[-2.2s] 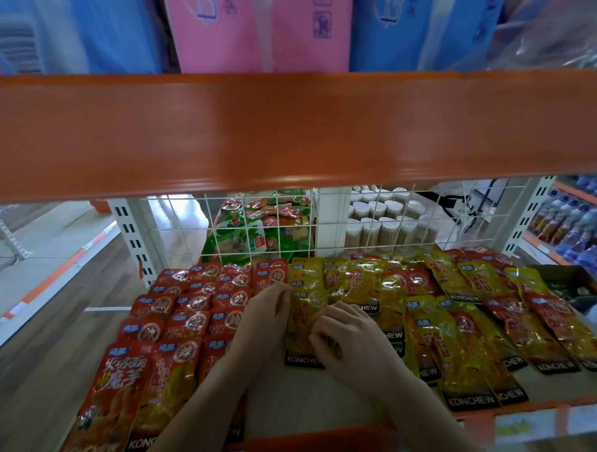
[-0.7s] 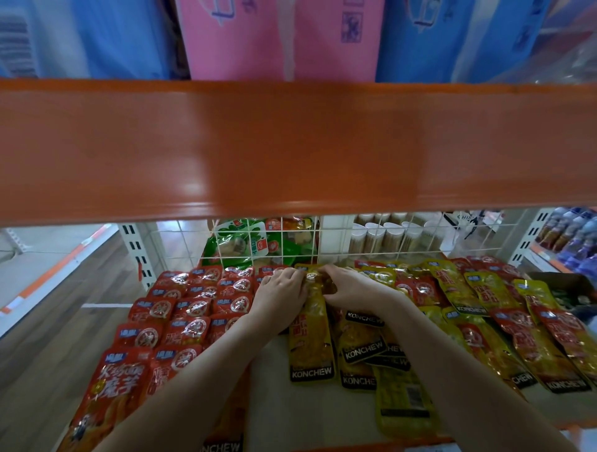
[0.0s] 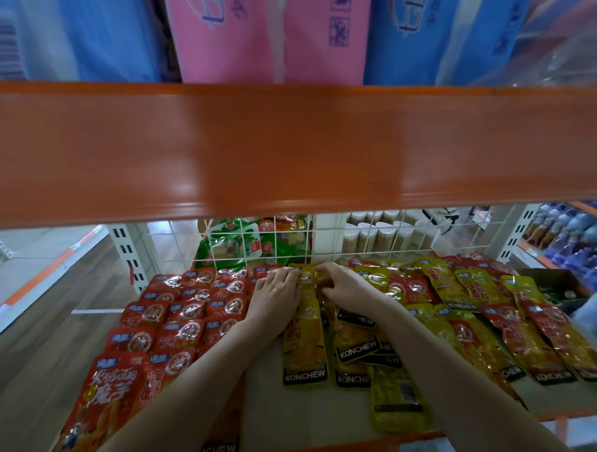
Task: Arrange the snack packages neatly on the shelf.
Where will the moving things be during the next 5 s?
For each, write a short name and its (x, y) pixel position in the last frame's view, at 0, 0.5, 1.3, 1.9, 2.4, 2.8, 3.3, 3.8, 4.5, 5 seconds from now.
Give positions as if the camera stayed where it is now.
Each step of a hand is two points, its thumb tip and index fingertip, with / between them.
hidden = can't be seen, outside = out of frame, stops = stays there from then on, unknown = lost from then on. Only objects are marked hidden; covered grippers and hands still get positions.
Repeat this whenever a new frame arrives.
left hand: (300, 281)/(300, 265) (304, 278)/(305, 269) (285, 301)/(290, 291) (267, 291)/(274, 281) (284, 316)/(286, 293) (282, 323)/(283, 293) (289, 303)/(295, 291) (291, 303)/(297, 287) (291, 304)/(295, 287) (291, 306)/(299, 291)
right hand: (326, 289)/(316, 266) (329, 278)/(316, 268) (313, 299)/(315, 287) (310, 300)/(314, 282) (292, 350)/(297, 305) (295, 348)/(300, 301) (302, 332)/(310, 300) (302, 316)/(314, 294) (307, 304)/(315, 293) (309, 335)/(313, 317)

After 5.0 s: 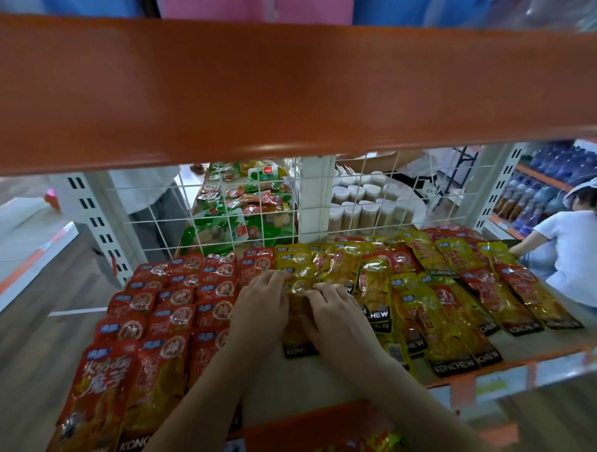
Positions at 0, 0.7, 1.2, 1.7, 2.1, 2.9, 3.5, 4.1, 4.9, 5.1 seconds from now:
yellow KONCHEW snack packet: (298, 323) (307, 307) (307, 307) (307, 307) (307, 307) (307, 307) (307, 307) hidden hidden hidden
yellow KONCHEW snack packet: (342, 270) (342, 270) (356, 257) (352, 264) (354, 264) (312, 264) (305, 313) (300, 328) (300, 340) (300, 340)
left hand: (283, 284)/(289, 270) (339, 275)/(340, 258) (353, 271)/(342, 252) (350, 273)/(335, 242) (339, 264)/(335, 253) (288, 255)/(296, 250) (283, 294)/(281, 278) (275, 270)/(277, 261) (277, 267)/(281, 254) (283, 272)/(284, 258)
right hand: (301, 310)/(304, 292) (365, 284)/(354, 286) (367, 282)/(357, 285) (373, 283)/(366, 271) (379, 278)/(373, 268) (330, 266)/(321, 258) (318, 329)/(302, 307) (306, 367)/(288, 337) (314, 286)/(309, 266) (304, 282)/(301, 263)

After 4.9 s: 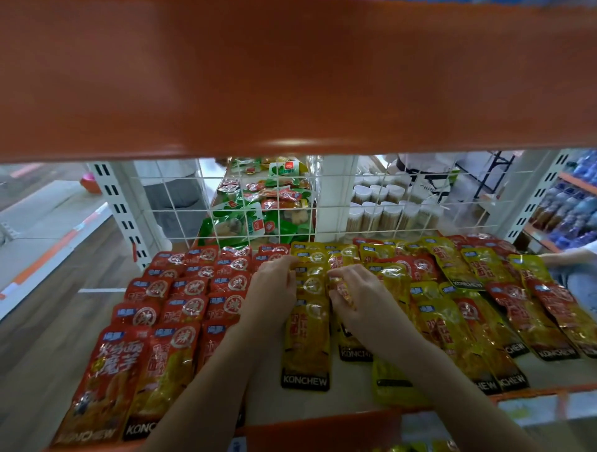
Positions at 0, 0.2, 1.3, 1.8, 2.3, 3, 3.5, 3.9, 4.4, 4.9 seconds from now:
bunch of yellow snack packets: (394, 283) (394, 283) (394, 283) (394, 283) (394, 283) (386, 283) (385, 285) (422, 281) (455, 287) (449, 286)
yellow KONCHEW snack packet: (355, 296) (355, 296) (355, 296) (355, 296) (355, 296) hidden hidden (349, 265) (344, 268) (344, 268)
left hand: (290, 265)/(295, 253) (296, 270)/(299, 256) (288, 268)/(295, 265) (283, 266)/(292, 262) (291, 266)/(297, 256) (372, 280)/(362, 254) (368, 282)/(372, 262) (364, 283)/(369, 267) (393, 284)/(386, 263) (399, 286)/(392, 271)
right hand: (327, 288)/(324, 267) (317, 283)/(316, 263) (309, 260)/(312, 264) (317, 252)/(313, 242) (352, 301)/(365, 267) (377, 298)/(390, 259) (377, 299)/(398, 254) (449, 265)/(466, 238) (487, 266)/(505, 248) (465, 260)/(459, 244)

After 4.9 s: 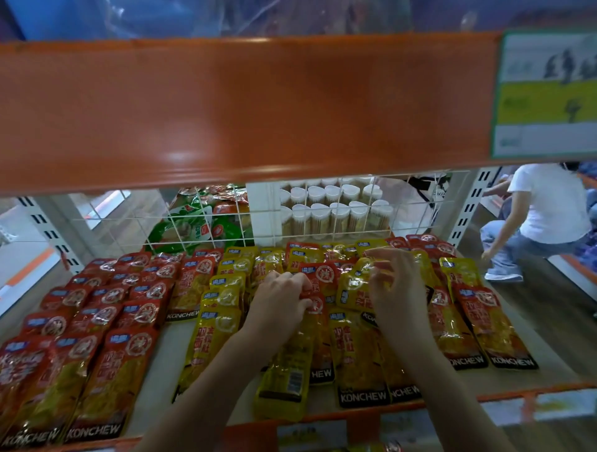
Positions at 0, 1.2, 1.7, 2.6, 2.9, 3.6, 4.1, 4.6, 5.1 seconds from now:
yellow KONCHEW snack packet: (207, 349) (207, 349) (207, 349) (207, 349) (207, 349) (207, 349) (207, 349) (203, 379) (203, 364)
bunch of yellow snack packets: (371, 291) (389, 297) stops
red KONCHEW snack packet: (303, 289) (322, 283) (252, 285) (161, 289) (170, 298) (170, 312) (182, 314) (186, 311) (187, 309)
left hand: (314, 292)/(311, 276) (308, 274)/(305, 260) (238, 272)/(241, 271) (131, 273)/(144, 275) (137, 287)/(149, 277) (149, 294)/(159, 284) (171, 315)/(183, 309) (177, 317)/(188, 302) (169, 328)/(190, 304)
right hand: (372, 267)/(366, 250) (339, 272)/(343, 249) (269, 293)/(275, 270) (187, 317)/(162, 284) (185, 310)/(162, 292) (151, 345)/(160, 302) (172, 347)/(198, 289) (184, 339)/(204, 288) (199, 325)/(221, 282)

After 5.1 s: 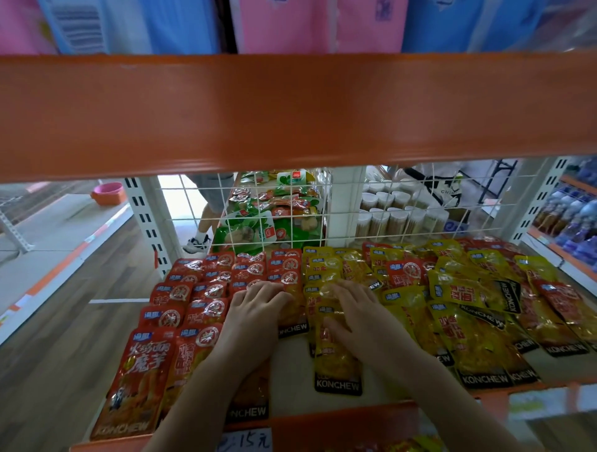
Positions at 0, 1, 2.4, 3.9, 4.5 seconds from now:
yellow KONCHEW snack packet: (336, 349) (331, 348) (363, 347) stops
red KONCHEW snack packet: (290, 303) (284, 284) (287, 300) stops
yellow snack packet with barcode: (399, 326) (399, 326) (407, 350) (515, 259) (539, 276)
left hand: (274, 321)/(292, 298) (304, 314)/(310, 294) (332, 269)/(338, 260) (380, 285)/(366, 266) (346, 280)/(350, 273)
right hand: (319, 315)/(326, 276) (315, 326)/(316, 289) (375, 295)/(371, 280) (459, 256)/(459, 254) (390, 281)/(377, 259)

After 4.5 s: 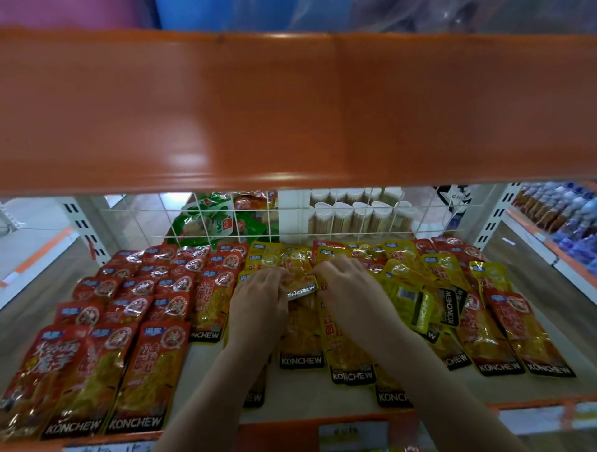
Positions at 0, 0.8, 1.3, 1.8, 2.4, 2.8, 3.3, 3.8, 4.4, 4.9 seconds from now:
yellow KONCHEW snack packet: (298, 278) (336, 238) (367, 264) (374, 279) hidden hidden hidden hidden hidden hidden
yellow KONCHEW snack packet: (301, 331) (301, 331) (301, 331) (300, 330) (314, 282) (379, 284) (383, 292) stops
left hand: (279, 283)/(287, 275) (268, 282)/(276, 268) (274, 285)/(281, 271) (274, 286)/(280, 272) (269, 283)/(278, 271) stops
right hand: (321, 287)/(312, 262) (364, 232)/(360, 223) (362, 288)/(360, 288) (295, 292)/(307, 267) (337, 256)/(339, 261) (383, 245)/(388, 235) (318, 271)/(315, 252) (305, 293)/(294, 256) (290, 292)/(291, 269) (298, 287)/(305, 288)

